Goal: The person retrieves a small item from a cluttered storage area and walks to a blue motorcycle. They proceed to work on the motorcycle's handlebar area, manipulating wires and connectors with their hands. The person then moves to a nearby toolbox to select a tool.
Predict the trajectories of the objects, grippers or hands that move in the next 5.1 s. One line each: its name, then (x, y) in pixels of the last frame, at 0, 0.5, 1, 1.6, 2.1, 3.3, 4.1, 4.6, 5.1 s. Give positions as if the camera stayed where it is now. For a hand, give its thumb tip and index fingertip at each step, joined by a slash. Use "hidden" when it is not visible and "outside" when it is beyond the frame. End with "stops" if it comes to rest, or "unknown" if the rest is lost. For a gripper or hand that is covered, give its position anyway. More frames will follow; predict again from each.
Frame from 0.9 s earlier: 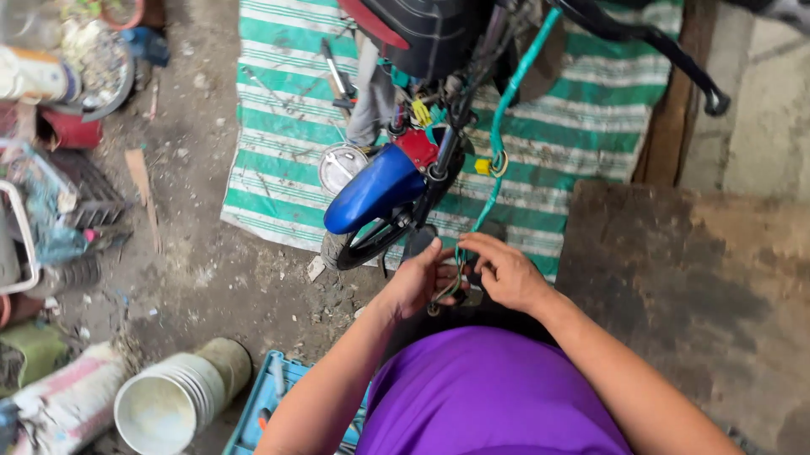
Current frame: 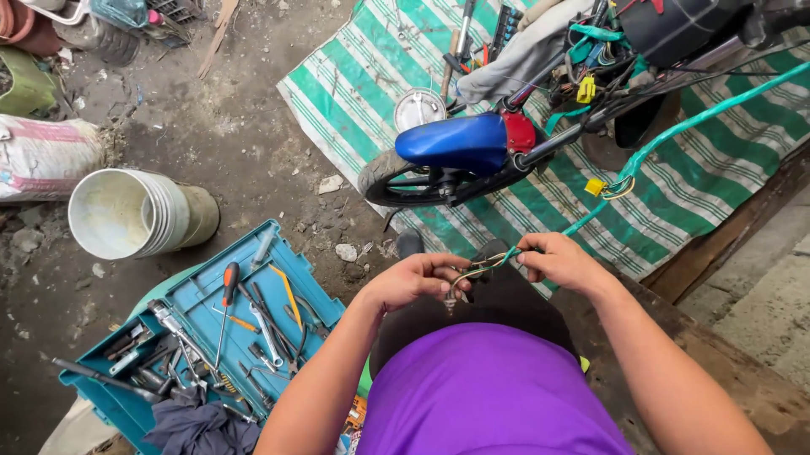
green-wrapped wiring harness: (623, 179) (602, 161) (606, 147) (629, 120) hidden hidden hidden hidden hidden
large dark gray rag: (200, 430) (200, 430) (200, 430) (200, 430) (200, 430) (200, 430) (200, 430) outside (204, 438)
left hand: (449, 289)/(470, 265) (424, 256)/(442, 238) (446, 237)/(458, 212) (463, 207)/(453, 201) outside outside (386, 337)/(384, 335) (262, 427)/(247, 451) (255, 421)/(258, 404)
right hand: (521, 259)/(517, 265) (527, 241)/(514, 215) (520, 241)/(498, 238) (548, 240)/(530, 240) (616, 231)/(601, 231) (664, 206)/(658, 211) (488, 253)/(486, 253) (446, 270)/(454, 264) (334, 315)/(345, 303)

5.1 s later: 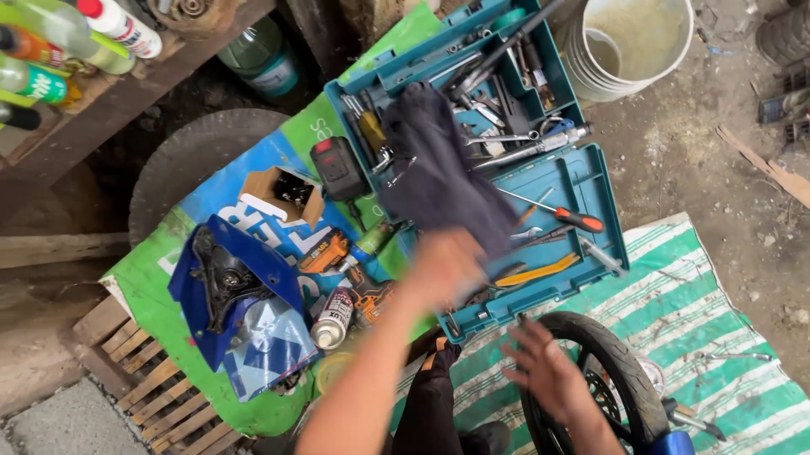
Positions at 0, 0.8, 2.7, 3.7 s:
large dark gray rag: (449, 190) (557, 338) (543, 377) (533, 437)
small dark gray rag: (419, 111) (419, 111) (416, 127) (520, 368)
left hand: (458, 260)/(473, 262) (552, 354)/(532, 330) (462, 178)/(456, 158) (514, 338)/(515, 370)
right hand: (541, 350)/(525, 335) (577, 324)/(579, 314) (559, 409)/(578, 359) (541, 412)/(557, 374)

